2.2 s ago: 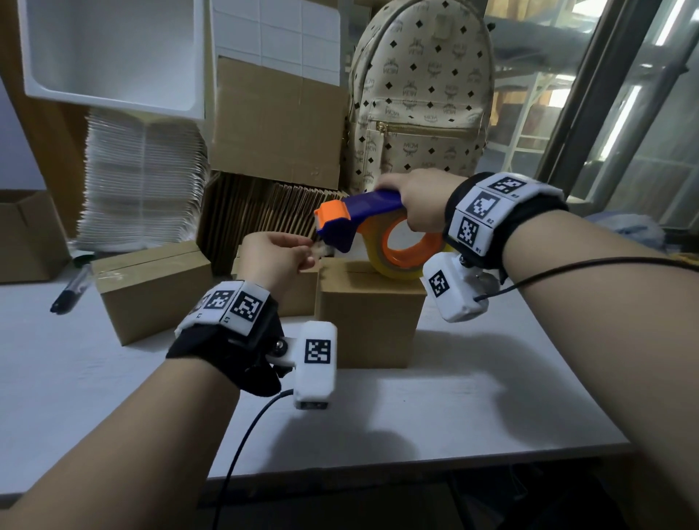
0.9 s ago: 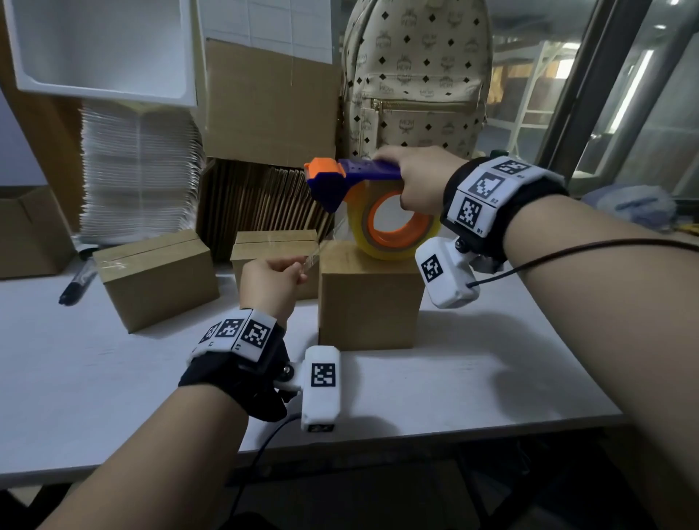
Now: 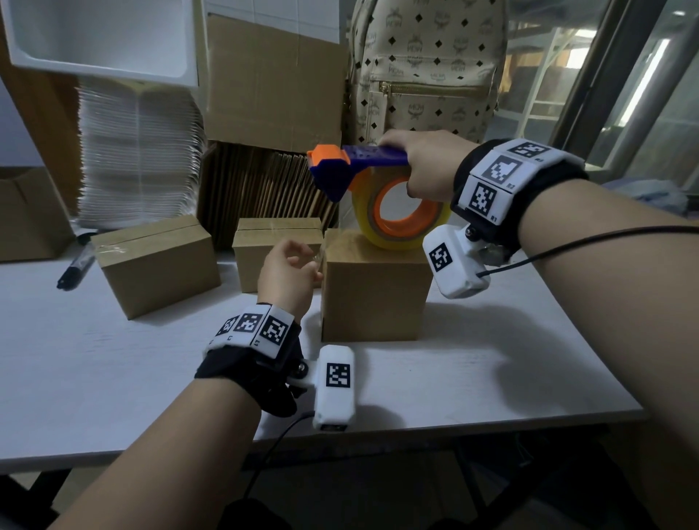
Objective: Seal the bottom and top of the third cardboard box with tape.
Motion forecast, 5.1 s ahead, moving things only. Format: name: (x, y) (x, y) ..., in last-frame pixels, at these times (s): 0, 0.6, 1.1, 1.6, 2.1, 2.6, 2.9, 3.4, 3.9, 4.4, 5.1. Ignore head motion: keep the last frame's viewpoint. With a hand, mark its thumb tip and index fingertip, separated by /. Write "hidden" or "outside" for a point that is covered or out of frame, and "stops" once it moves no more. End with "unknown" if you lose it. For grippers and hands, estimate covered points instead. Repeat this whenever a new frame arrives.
blue and orange tape dispenser: (384, 190) (383, 191) (383, 191) (382, 191) (385, 191) (399, 178) (406, 175) (419, 175) (456, 191) (430, 190) (410, 232)
small brown cardboard box: (376, 286) (376, 286) (376, 287) (376, 286) (377, 288) (377, 289) (378, 289) (385, 287) (385, 283) (362, 286) (322, 291)
left hand: (308, 262)/(313, 250) (311, 257)/(321, 252) (373, 258)/(330, 227) (354, 271)/(300, 244) (383, 273)/(341, 206) (379, 277)/(329, 205) (386, 278)/(345, 216) (396, 277)/(349, 224) (385, 288)/(344, 230) (341, 299)/(321, 229) (291, 305)/(278, 232)
right hand: (412, 179)/(375, 146) (411, 179)/(377, 148) (412, 179)/(376, 149) (410, 179)/(376, 151) (406, 190)/(376, 144) (409, 198)/(402, 158) (413, 195)/(420, 165) (437, 194)/(422, 152) (487, 182)/(463, 142) (467, 178)/(438, 140) (438, 219)/(405, 185)

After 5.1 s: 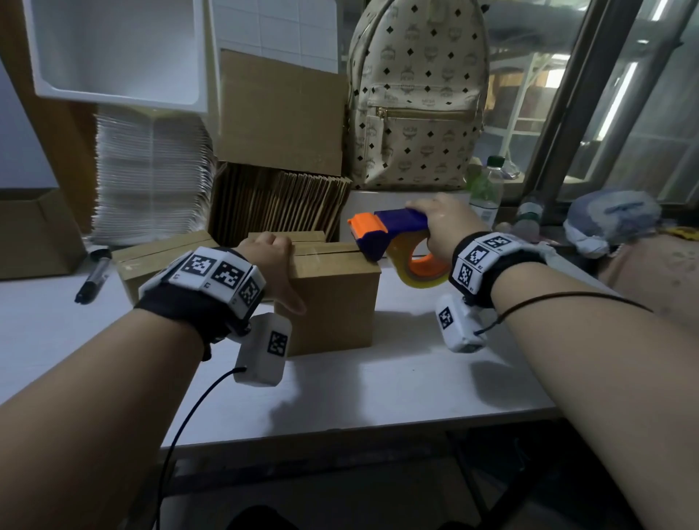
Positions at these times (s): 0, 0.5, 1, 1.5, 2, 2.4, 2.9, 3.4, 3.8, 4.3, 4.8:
blue and orange tape dispenser: (408, 243) (417, 246) (443, 252) (438, 280) (435, 286) (427, 286) (429, 275) (402, 251) (400, 246) (410, 249) (414, 241)
small brown cardboard box: (330, 298) (330, 300) (331, 299) (347, 299) (359, 302) (343, 304) (339, 303) (341, 307) (341, 301) (324, 315) (327, 322)
left hand: (302, 311)/(288, 244) (304, 313)/(287, 246) (304, 314)/(288, 246) (330, 313)/(316, 225) (396, 291)/(374, 231) (373, 301)/(368, 237) (370, 303)/(352, 230) (371, 301)/(357, 235) (369, 302)/(358, 244) (350, 318)/(347, 238) (371, 315)/(371, 258)
right hand: (434, 230)/(403, 200) (447, 230)/(416, 200) (474, 239)/(448, 213) (464, 268)/(441, 249) (446, 303)/(425, 245) (441, 285)/(402, 240) (443, 264)/(392, 229) (406, 239)/(377, 223) (408, 235)/(388, 223) (424, 251)/(400, 224) (433, 235)/(422, 193)

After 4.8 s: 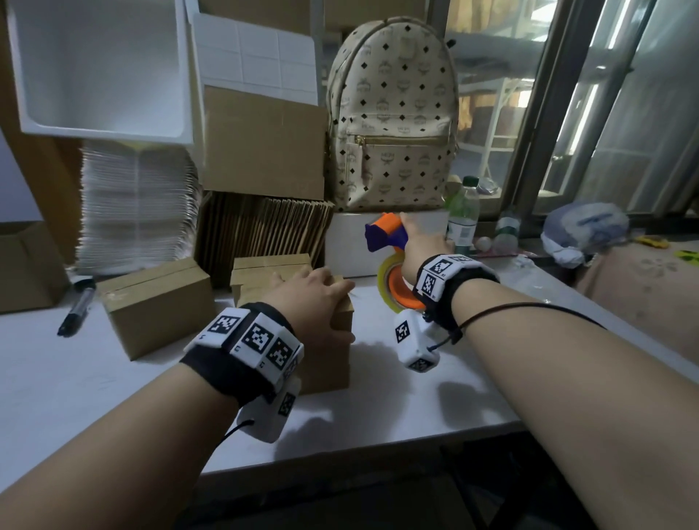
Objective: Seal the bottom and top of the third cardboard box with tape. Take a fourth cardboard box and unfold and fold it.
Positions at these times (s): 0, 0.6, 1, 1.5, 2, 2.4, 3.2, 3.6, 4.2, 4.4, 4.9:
blue and orange tape dispenser: (395, 260) (388, 291) (377, 297) (373, 294) (371, 295) (368, 296) (368, 295) (373, 292) (377, 325) (377, 285) (372, 286)
small brown cardboard box: (312, 344) (311, 345) (311, 346) (311, 345) (308, 333) (310, 333) (308, 334) (303, 340) (331, 275) (310, 287) (312, 314)
left hand: (355, 336)/(354, 279) (361, 336)/(344, 316) (359, 331)/(345, 257) (372, 318)/(348, 239) (336, 263)/(327, 255) (325, 258)/(323, 252) (362, 278)/(341, 249) (340, 337)/(349, 274) (313, 249)/(270, 225) (295, 312)/(247, 270) (305, 329)/(268, 287)
right hand: (413, 254)/(401, 214) (407, 290)/(389, 240) (395, 295)/(375, 247) (387, 295)/(376, 255) (390, 293)/(380, 257) (382, 297)/(374, 258) (380, 293)/(373, 260) (390, 292)/(380, 257) (380, 285)/(389, 267) (391, 287)/(388, 255) (381, 290)/(378, 261)

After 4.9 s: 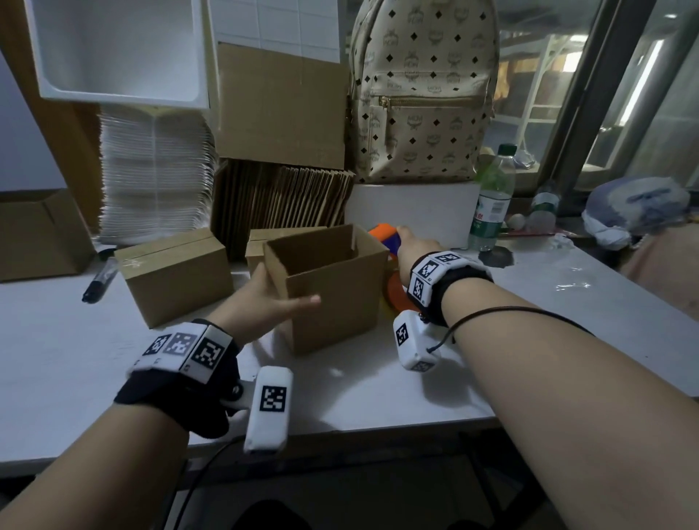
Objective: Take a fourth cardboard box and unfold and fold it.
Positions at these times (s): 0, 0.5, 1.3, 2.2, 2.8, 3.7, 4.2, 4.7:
blue and orange tape dispenser: (393, 262) (394, 259) (395, 241) (392, 249) (396, 267) stops
small brown cardboard box: (328, 288) (336, 289) (349, 293) (362, 303) (308, 305) (295, 302) (325, 302) (330, 302)
left hand: (320, 304)/(283, 260) (317, 260)/(283, 224) (362, 274)/(329, 280) (384, 296)/(393, 238) (357, 257)/(348, 255) (328, 251)/(308, 255) (367, 254)/(337, 271) (337, 249)/(324, 252)
right hand: (403, 267)/(400, 236) (402, 263)/(403, 234) (408, 246)/(412, 236) (391, 259)/(403, 241) (409, 269)/(409, 238) (406, 272)/(405, 239) (401, 265)/(402, 239) (406, 268)/(406, 241)

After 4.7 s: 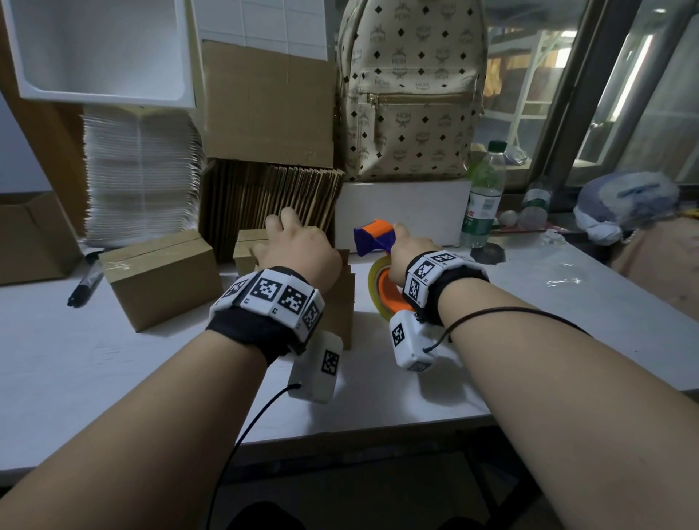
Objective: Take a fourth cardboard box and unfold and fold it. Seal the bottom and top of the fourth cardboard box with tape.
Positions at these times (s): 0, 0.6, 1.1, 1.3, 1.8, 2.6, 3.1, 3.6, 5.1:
blue and orange tape dispenser: (382, 266) (382, 266) (377, 267) (382, 263) (381, 264) (380, 265) (379, 260) (383, 192) (319, 230)
small brown cardboard box: (319, 303) (314, 314) (307, 316) (308, 315) (306, 315) (308, 316) (321, 311) (338, 305) (324, 309)
left hand: (325, 249)/(312, 252) (333, 252)/(319, 262) (325, 254)/(320, 255) (319, 257)/(324, 253) (314, 256)/(327, 244) (321, 246)/(315, 242) (336, 239)/(329, 240) (316, 227)/(308, 221) (230, 194)/(260, 209)
right hand: (396, 267)/(396, 239) (398, 266)/(396, 238) (389, 267)/(389, 239) (398, 269)/(395, 235) (396, 267)/(393, 238) (396, 269)/(391, 236) (392, 263)/(392, 230) (396, 194)/(401, 137) (328, 222)/(289, 189)

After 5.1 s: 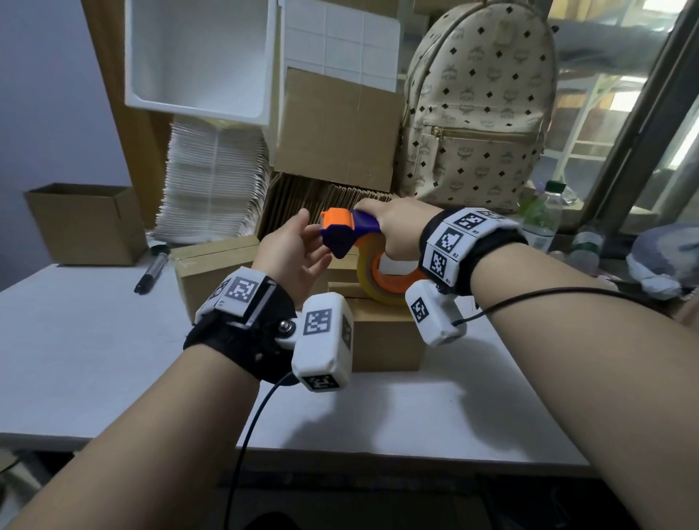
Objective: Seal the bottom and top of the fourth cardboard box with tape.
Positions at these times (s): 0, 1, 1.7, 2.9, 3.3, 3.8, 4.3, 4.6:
blue and orange tape dispenser: (377, 251) (372, 250) (379, 246) (414, 231) (416, 230) (430, 241) (434, 246) (439, 250)
left hand: (303, 209)/(326, 226) (343, 263)/(349, 250) (369, 262)/(378, 242) (375, 255)/(385, 260) (369, 259)/(367, 241) (384, 249)/(391, 237) (396, 267)/(391, 237) (400, 278)/(399, 249)
right hand: (387, 245)/(353, 210) (387, 243)/(354, 210) (395, 241)/(371, 212) (422, 238)/(409, 191) (427, 240)/(420, 202) (441, 254)/(435, 223) (449, 257)/(439, 209) (448, 263)/(444, 230)

